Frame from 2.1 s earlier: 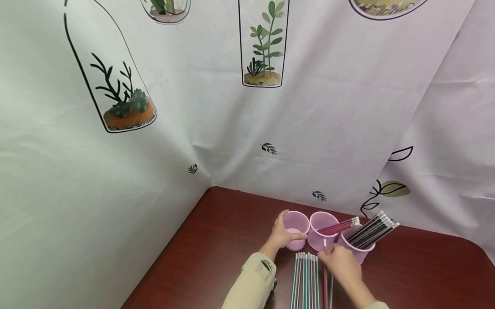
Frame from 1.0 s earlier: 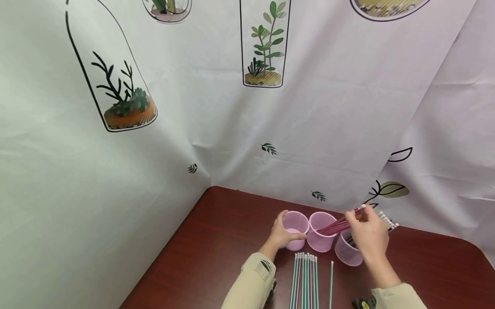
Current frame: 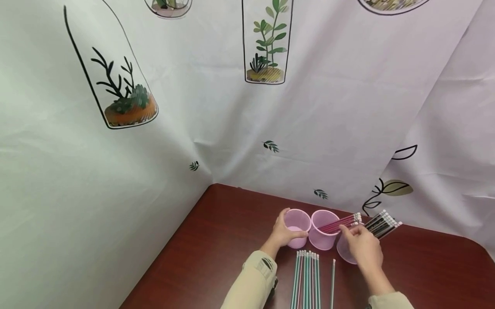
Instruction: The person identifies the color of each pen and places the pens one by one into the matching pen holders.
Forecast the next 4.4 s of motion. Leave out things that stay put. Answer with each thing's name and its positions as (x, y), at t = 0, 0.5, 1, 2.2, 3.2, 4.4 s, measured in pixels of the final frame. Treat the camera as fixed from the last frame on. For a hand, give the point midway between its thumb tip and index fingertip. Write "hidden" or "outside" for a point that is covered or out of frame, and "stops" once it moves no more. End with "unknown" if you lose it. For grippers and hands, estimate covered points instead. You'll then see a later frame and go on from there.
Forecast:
red pencil: hidden (315, 284) (315, 283) (318, 263) (343, 220) (340, 224)
right hand: (343, 234) (313, 274) (315, 275) (317, 255) (350, 215) (346, 229)

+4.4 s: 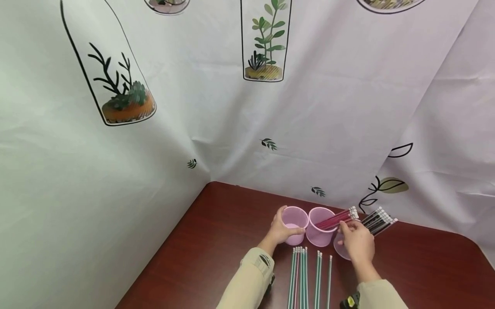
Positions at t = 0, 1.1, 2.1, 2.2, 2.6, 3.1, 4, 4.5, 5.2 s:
red pencil: (295, 278) (295, 278) (300, 273) (302, 272) (312, 255) (332, 214) (336, 219) hidden hidden
left hand: (293, 220) (293, 220) (293, 220) (293, 220) (293, 221) (293, 221) (293, 220) (292, 220) (284, 265)
right hand: (343, 226) (298, 272) (300, 265) (303, 262) (312, 245) (338, 213) (340, 229) (372, 234) (356, 236)

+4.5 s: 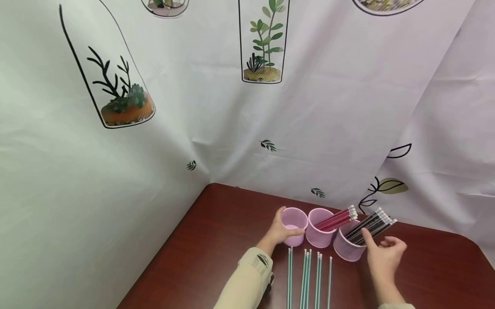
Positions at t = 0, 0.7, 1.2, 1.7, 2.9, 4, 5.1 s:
teal pencil: (288, 279) (288, 279) (288, 280) (292, 270) (291, 213) (291, 223) (291, 223)
left hand: (291, 221) (284, 266) (285, 269) (292, 257) (277, 202) (271, 232) (294, 263)
right hand: (371, 235) (356, 237) stops

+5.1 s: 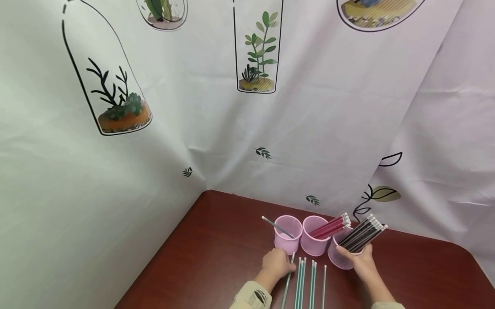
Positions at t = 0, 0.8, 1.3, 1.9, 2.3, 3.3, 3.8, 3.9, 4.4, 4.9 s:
teal pencil: (288, 282) (293, 256) (284, 219) (282, 210) (284, 228) (278, 231) stops
left hand: (288, 272) (293, 235) (283, 202) (276, 201) (278, 226) (278, 244) (295, 278) (296, 279) (295, 278) (293, 266)

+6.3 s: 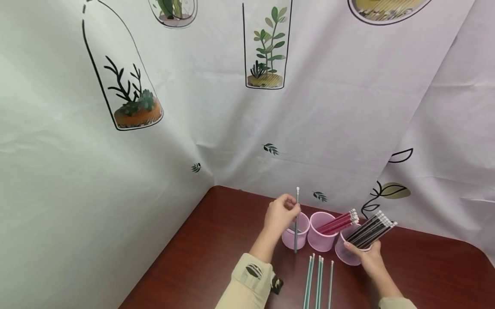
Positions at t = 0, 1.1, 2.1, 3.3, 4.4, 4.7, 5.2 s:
teal pencil: (296, 221) (288, 226) (285, 225) hidden hidden hidden hidden
teal pencil: (307, 282) (307, 282) (307, 282) (304, 281) (306, 250) (303, 226) (294, 216)
left hand: (295, 208) (288, 231) (295, 257) (303, 275) (305, 237) (300, 218) (289, 213)

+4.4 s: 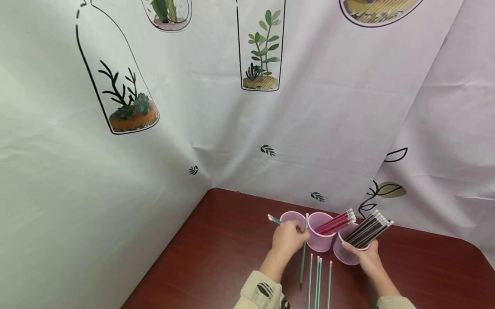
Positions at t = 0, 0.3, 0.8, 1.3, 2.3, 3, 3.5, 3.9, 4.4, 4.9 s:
teal pencil: (304, 251) (300, 227) (292, 217) (285, 227) (283, 225) hidden hidden hidden hidden hidden
teal pencil: (310, 282) (310, 282) (310, 282) (310, 282) (310, 282) (309, 282) (308, 279) (307, 273) (308, 261) (299, 231)
left hand: (303, 238) (297, 218) (287, 214) (284, 232) (304, 262) (306, 279) (304, 276) (306, 265) (306, 247) (297, 224)

